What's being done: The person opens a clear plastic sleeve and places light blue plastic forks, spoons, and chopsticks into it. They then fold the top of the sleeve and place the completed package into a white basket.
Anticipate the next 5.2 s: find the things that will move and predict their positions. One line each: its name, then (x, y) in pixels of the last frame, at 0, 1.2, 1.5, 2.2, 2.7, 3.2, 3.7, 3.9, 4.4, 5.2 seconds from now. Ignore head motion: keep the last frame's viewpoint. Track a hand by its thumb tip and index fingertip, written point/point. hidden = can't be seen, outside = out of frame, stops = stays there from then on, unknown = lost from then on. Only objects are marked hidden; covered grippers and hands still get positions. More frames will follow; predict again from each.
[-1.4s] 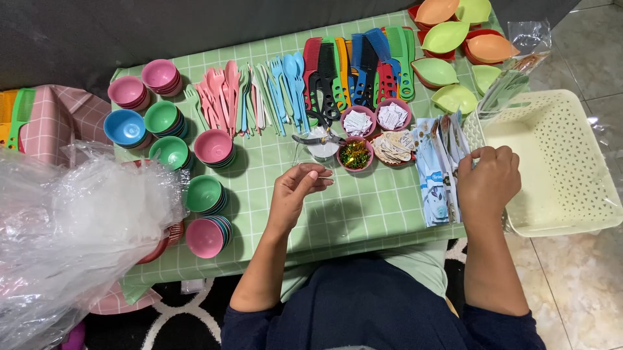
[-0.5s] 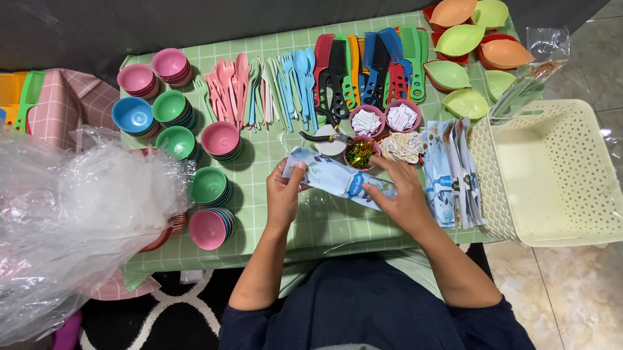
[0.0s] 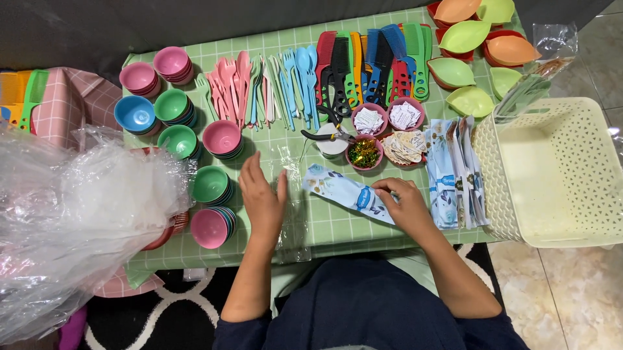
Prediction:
light blue floral paper card: (350, 194) (342, 192) (345, 201) (346, 217) (351, 224) (348, 225) (353, 238) (350, 232) (350, 240) (334, 190)
left hand: (282, 171)/(257, 152) (336, 188)/(333, 197) (339, 195)/(335, 204) (341, 208)/(336, 214) (339, 193)/(334, 196) (337, 191)/(333, 200) (349, 198)/(339, 212) (345, 196)/(336, 211) (346, 203)/(336, 215) (328, 179)/(324, 187)
right hand: (377, 190)/(370, 187) (353, 191)/(357, 198) (352, 198)/(357, 205) (349, 201)/(349, 204) (353, 194)/(351, 197) (354, 191)/(363, 200) (360, 205)/(365, 211) (359, 191)/(359, 195) (358, 195)/(363, 203) (344, 180)/(352, 187)

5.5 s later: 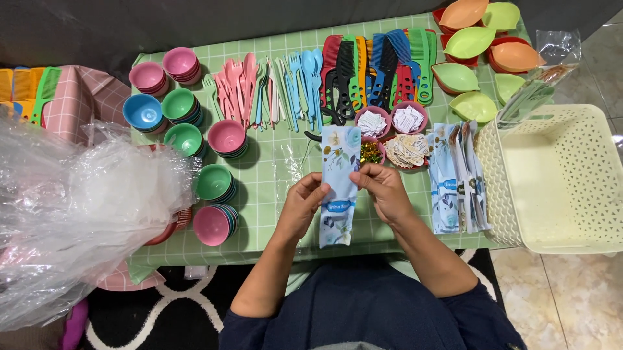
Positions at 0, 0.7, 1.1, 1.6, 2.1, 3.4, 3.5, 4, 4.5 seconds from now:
light blue floral paper card: (339, 186) (327, 171) (328, 156) (337, 162) (332, 144) (341, 135) (339, 142) (338, 141) (344, 150)
left hand: (334, 183)/(335, 182) (319, 176)/(316, 180) (324, 183)/(321, 188) (329, 186)/(324, 190) (322, 185)/(321, 193) (329, 193)/(323, 199) (329, 199)/(322, 204) (327, 199)/(321, 206) (333, 206)/(326, 212)
right hand: (350, 174)/(356, 180) (336, 182)/(344, 190) (338, 180)/(348, 189) (342, 184)/(356, 197) (339, 189)/(352, 198) (339, 191)/(349, 201) (341, 202)/(353, 208) (331, 199)/(341, 206) (338, 210)/(350, 216)

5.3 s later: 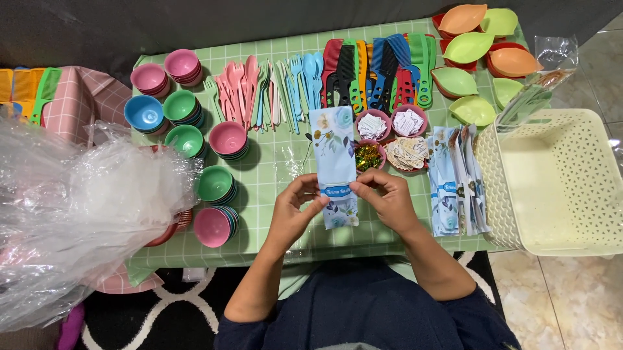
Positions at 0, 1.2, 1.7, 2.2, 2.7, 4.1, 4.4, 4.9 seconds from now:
light blue floral paper card: (336, 168) (342, 199) (340, 192) (336, 185) (337, 175) (340, 149) (342, 154) (377, 129)
left hand: (331, 198)/(324, 178) (331, 199)/(329, 199) (329, 191)/(331, 190) (320, 166)/(318, 170) (323, 172)/(326, 168) (335, 194)/(329, 195) (337, 201)/(333, 202) (280, 161)/(266, 158)
right hand: (351, 184)/(353, 190) (366, 152)/(368, 153) (362, 156)/(369, 148) (346, 182)/(355, 188) (347, 173)/(356, 179) (351, 205)/(359, 210) (348, 214)/(358, 219) (364, 154)/(373, 163)

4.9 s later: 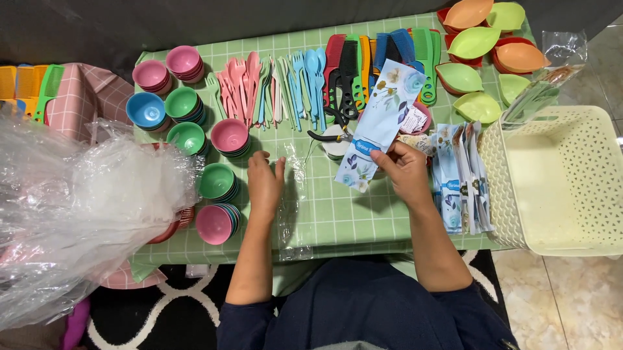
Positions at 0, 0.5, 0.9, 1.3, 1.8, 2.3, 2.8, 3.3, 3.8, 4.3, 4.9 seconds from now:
light blue floral paper card: (380, 126) (400, 93) (388, 70) (365, 72) (335, 79) (334, 73) (334, 92) (332, 117) (330, 139) (326, 150) (321, 167)
clear plastic sleeve: (292, 201) (297, 201) (316, 211) (326, 213) (334, 209) (339, 206) (336, 206) (334, 205) (329, 200) (327, 195) (323, 191)
left hand: (281, 158)/(267, 156) (295, 165)/(296, 165) (318, 182)/(317, 177) (325, 182)/(323, 179) (332, 179)/(330, 176) (336, 176)/(336, 170) (332, 165)/(334, 156) (332, 173)/(332, 148) (343, 186)/(348, 162) (342, 184)/(343, 158) (335, 163)/(339, 145)
right hand: (366, 152)/(375, 161) (380, 127)/(383, 134) (386, 99)/(389, 97) (373, 106)/(375, 95) (346, 118)/(348, 108) (352, 110)/(355, 97) (346, 122)/(350, 119) (342, 129)/(349, 125) (332, 143)/(341, 142) (329, 151)/(331, 125) (326, 119)/(318, 112)

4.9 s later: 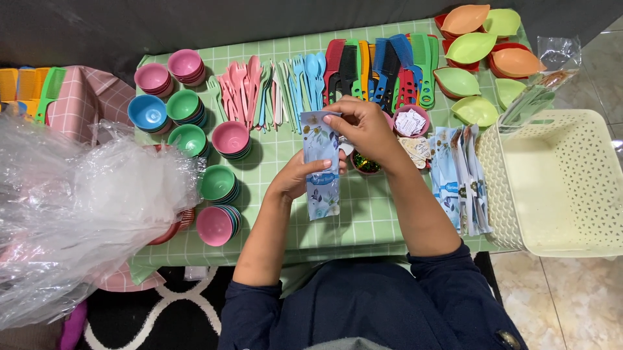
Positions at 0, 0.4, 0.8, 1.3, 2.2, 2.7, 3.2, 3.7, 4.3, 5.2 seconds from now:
light blue floral paper card: (321, 165) (319, 167) (316, 176) (308, 172) (289, 159) (290, 152) (285, 139) stops
clear plastic sleeve: (323, 190) (318, 191) (317, 195) (307, 192) (292, 180) (295, 174) (290, 162) stops
light blue plastic spoon: hidden hidden (315, 82) (315, 82) (315, 82) (316, 85) (309, 50) (266, 28) (268, 79) (277, 108)
left hand: (335, 162)/(339, 144) (328, 171)/(334, 156) (299, 140)/(336, 149) (292, 136)/(329, 150) (266, 131)/(305, 135) (264, 122)/(304, 124) (262, 110)/(302, 114) stops
right hand: (327, 118)/(318, 111) (329, 115)/(322, 109) (326, 124)/(317, 121) (319, 119)/(313, 120) (319, 57)/(317, 63) (318, 55)/(317, 60) (326, 19)/(327, 24) (294, 3)/(296, 13) (282, 49)/(274, 43) (288, 75)/(281, 77)

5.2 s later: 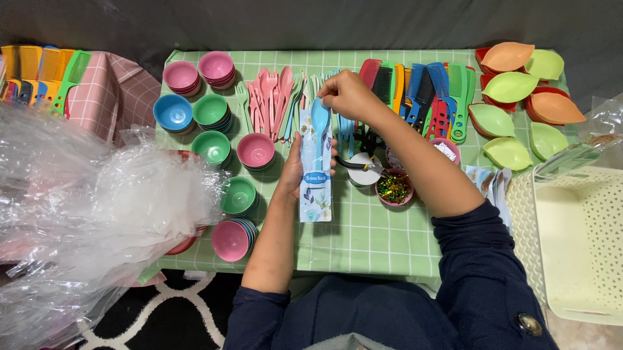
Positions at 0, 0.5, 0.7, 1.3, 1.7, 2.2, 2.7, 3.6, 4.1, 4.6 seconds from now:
light blue floral paper card: (315, 166) (332, 152) (336, 151) (335, 151) (335, 151) (329, 163) (316, 162) (320, 164) stops
clear plastic sleeve: (316, 191) (332, 183) (333, 181) (332, 181) (332, 182) (326, 187) (317, 185) stops
light blue plastic spoon: (319, 142) (337, 124) (341, 123) (342, 128) (342, 132) (336, 151) (324, 155) (328, 158) stops
light blue plastic fork: hidden hidden hidden hidden hidden hidden (345, 111) (357, 70) (348, 73) (339, 105)
left hand: (298, 132)/(336, 142) (327, 172)/(341, 151) (333, 187)/(343, 149) (336, 179)/(341, 149) (336, 178)/(342, 150) (308, 139)/(345, 153) (301, 137)/(333, 144) (308, 141)/(338, 145) stops
right hand: (327, 99)/(319, 101) (345, 80)/(340, 81) (349, 79)/(344, 79) (349, 85)/(344, 88) (347, 88)/(341, 89) (342, 105)/(335, 108) (347, 89)/(342, 89) (389, 35)/(384, 27) (373, 40)/(369, 34) (353, 63)/(350, 57)

